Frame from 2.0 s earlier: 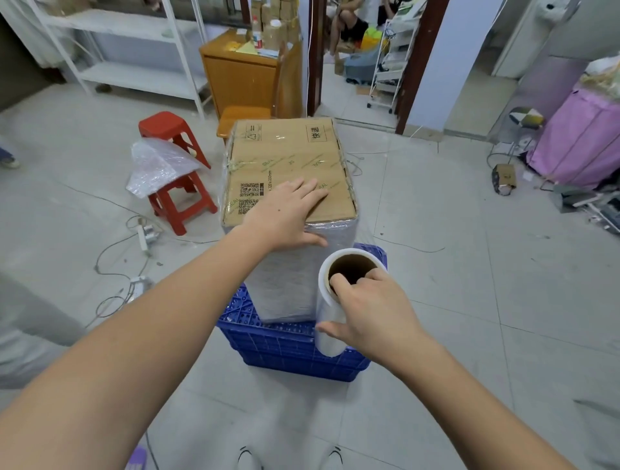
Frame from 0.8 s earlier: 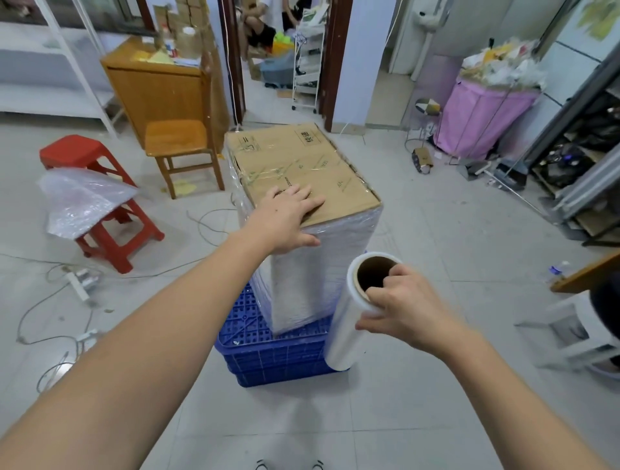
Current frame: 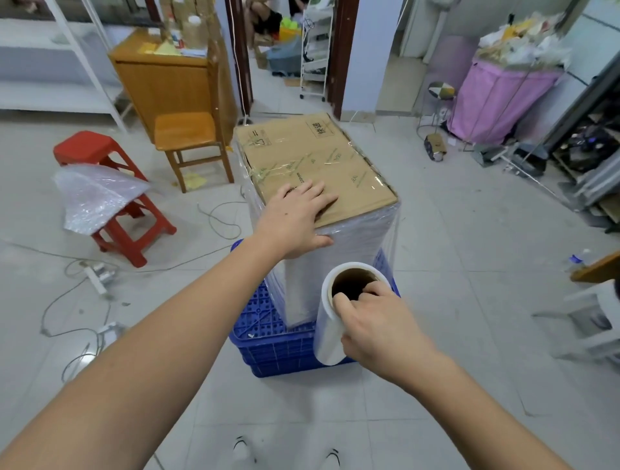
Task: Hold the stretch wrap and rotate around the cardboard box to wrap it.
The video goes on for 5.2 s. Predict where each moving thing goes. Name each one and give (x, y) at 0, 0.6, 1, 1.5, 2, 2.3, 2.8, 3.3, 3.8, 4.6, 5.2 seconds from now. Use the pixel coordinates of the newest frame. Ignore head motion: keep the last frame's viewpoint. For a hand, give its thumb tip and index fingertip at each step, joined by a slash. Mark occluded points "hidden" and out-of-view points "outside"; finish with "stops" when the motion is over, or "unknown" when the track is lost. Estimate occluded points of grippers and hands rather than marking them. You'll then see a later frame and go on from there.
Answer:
roll of clear stretch wrap: (342, 312) (327, 309) (323, 312) (275, 307) (279, 310) (268, 300) (255, 297) (206, 284) (222, 297) (221, 293) (193, 263)
left hand: (336, 237)/(335, 186) (323, 249)/(336, 209) (291, 269)/(334, 207) (295, 266)/(337, 209) (294, 268)/(336, 208) (286, 255)/(338, 208) (286, 250)/(338, 209) (284, 249)/(334, 210) (286, 251)/(338, 211) (268, 230)/(319, 205) (268, 211)/(311, 191)
right hand: (358, 330)/(354, 319) (313, 306)/(331, 303) (314, 293)/(338, 317) (258, 334)/(281, 327) (257, 305)/(285, 304) (267, 289)/(280, 301) (258, 287)/(266, 310) (188, 303)/(197, 299) (205, 318)/(218, 318) (226, 286)/(228, 300) (191, 268)/(176, 273)

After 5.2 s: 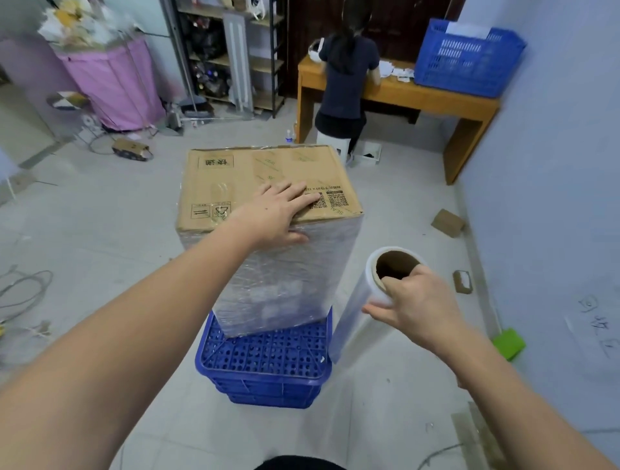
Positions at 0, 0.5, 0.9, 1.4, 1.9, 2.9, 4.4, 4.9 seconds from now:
roll of clear stretch wrap: (373, 302) (321, 320) (320, 325) (292, 326) (264, 322) (213, 332) (118, 290) (123, 298)
left hand: (310, 237)/(319, 189) (310, 236)/(319, 190) (309, 237)/(318, 190) (297, 244)/(310, 189) (260, 238)/(281, 197) (255, 241)/(277, 199) (209, 250)/(247, 218) (203, 248)/(245, 218)
right hand: (365, 317)/(399, 305) (306, 330)/(327, 320) (288, 333)/(317, 316) (275, 303)/(309, 312) (257, 293)/(282, 314) (206, 313)/(218, 324) (104, 272)/(130, 281) (124, 271)/(140, 294)

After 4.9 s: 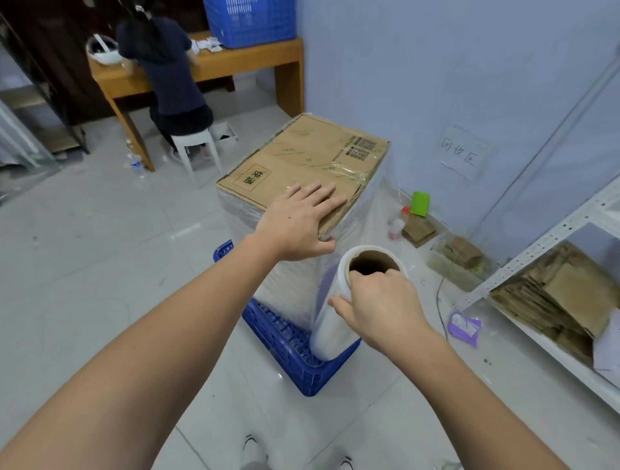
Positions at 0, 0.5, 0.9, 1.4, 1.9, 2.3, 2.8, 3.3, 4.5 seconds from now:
roll of clear stretch wrap: (352, 302) (327, 297) (310, 302) (274, 316) (267, 315) (264, 303) (259, 294) (229, 297) (192, 267)
left hand: (336, 236)/(344, 190) (307, 254)/(341, 196) (307, 252)/(329, 199) (321, 254)/(339, 199) (311, 252)/(339, 201) (276, 233)/(324, 194) (280, 228)/(317, 192) (285, 232)/(318, 199) (278, 226)/(313, 195)
right hand: (329, 287)/(357, 290) (312, 281)/(345, 295) (285, 290)/(325, 297) (263, 347)/(281, 329) (239, 302)/(271, 300) (250, 280)/(275, 287) (258, 263)/(274, 296) (227, 280)/(239, 302) (180, 279)/(176, 272)

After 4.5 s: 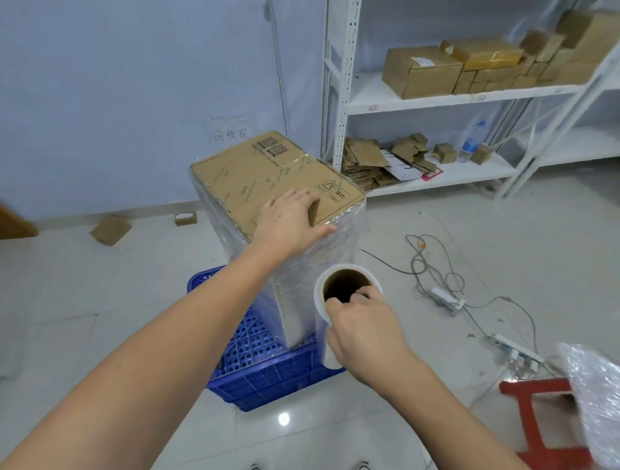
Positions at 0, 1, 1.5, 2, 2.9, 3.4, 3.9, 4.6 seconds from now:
roll of clear stretch wrap: (341, 315) (272, 353) (247, 345) (251, 350) (197, 320) (190, 312) (184, 325) (176, 289)
left hand: (338, 225)/(316, 191) (274, 277)/(298, 220) (273, 277)/(296, 220) (269, 277)/(290, 220) (251, 249)/(283, 199) (251, 251)/(282, 199) (246, 252)/(278, 200) (219, 218)/(260, 183)
right hand: (340, 337)/(344, 329) (268, 367)/(294, 362) (241, 372)/(258, 361) (221, 347)/(258, 343) (183, 311)/(203, 325) (166, 315)/(190, 317) (182, 292)/(193, 319) (184, 261)/(189, 292)

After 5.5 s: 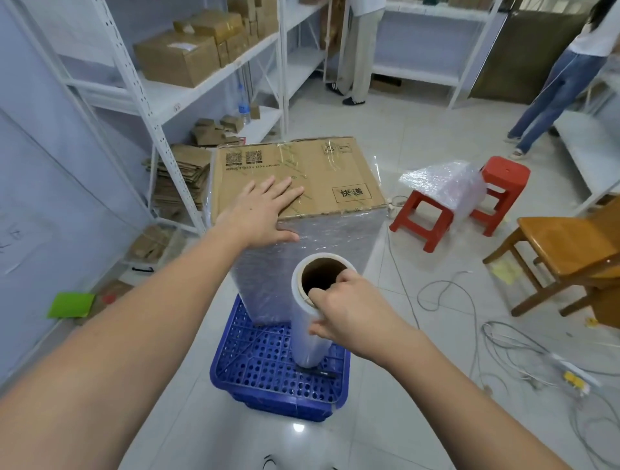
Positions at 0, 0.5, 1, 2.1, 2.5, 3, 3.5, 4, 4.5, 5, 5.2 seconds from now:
roll of clear stretch wrap: (317, 310) (313, 310) (323, 335) (266, 358) (249, 335) (203, 336) (160, 320) (163, 315) (144, 289) (129, 286) (125, 274)
left hand: (302, 236)/(302, 182) (299, 230)/(301, 177) (280, 219)/(293, 170) (275, 245)/(289, 187) (234, 242)/(273, 194) (246, 227)/(277, 192) (247, 238)/(274, 200) (242, 236)/(270, 199) (186, 237)/(244, 205) (191, 238)/(249, 210) (193, 245)/(250, 214)
right hand: (309, 322)/(325, 308) (299, 316)/(329, 305) (309, 328)/(342, 328) (242, 341)/(275, 349) (241, 314)/(268, 325) (203, 335)/(215, 348) (159, 335)/(158, 329) (148, 327)/(154, 311) (148, 279)/(147, 283) (135, 280)/(124, 298) (119, 284)/(108, 291)

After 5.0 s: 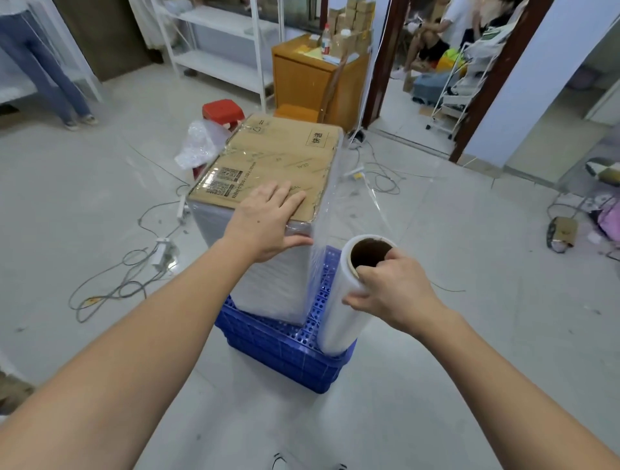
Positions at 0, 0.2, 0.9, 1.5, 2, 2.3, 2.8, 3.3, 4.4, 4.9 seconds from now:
roll of clear stretch wrap: (354, 296) (342, 298) (356, 298) (324, 288) (301, 300) (293, 310) (270, 320) (269, 326) (223, 319) (189, 297)
left hand: (314, 240)/(298, 191) (326, 237)/(307, 189) (327, 245)/(315, 187) (285, 239)/(307, 190) (299, 236)/(317, 188) (300, 234)/(316, 187) (303, 241)/(320, 192) (300, 242)/(316, 191) (266, 233)/(298, 210) (262, 233)/(294, 211)
right hand: (344, 296)/(373, 291) (343, 315)/(367, 302) (338, 292)/(358, 288) (289, 264)/(342, 281) (291, 313)/(305, 312) (283, 326)/(305, 324) (257, 339)/(278, 336) (258, 348)/(265, 330) (222, 317)/(239, 333) (176, 312)/(183, 306)

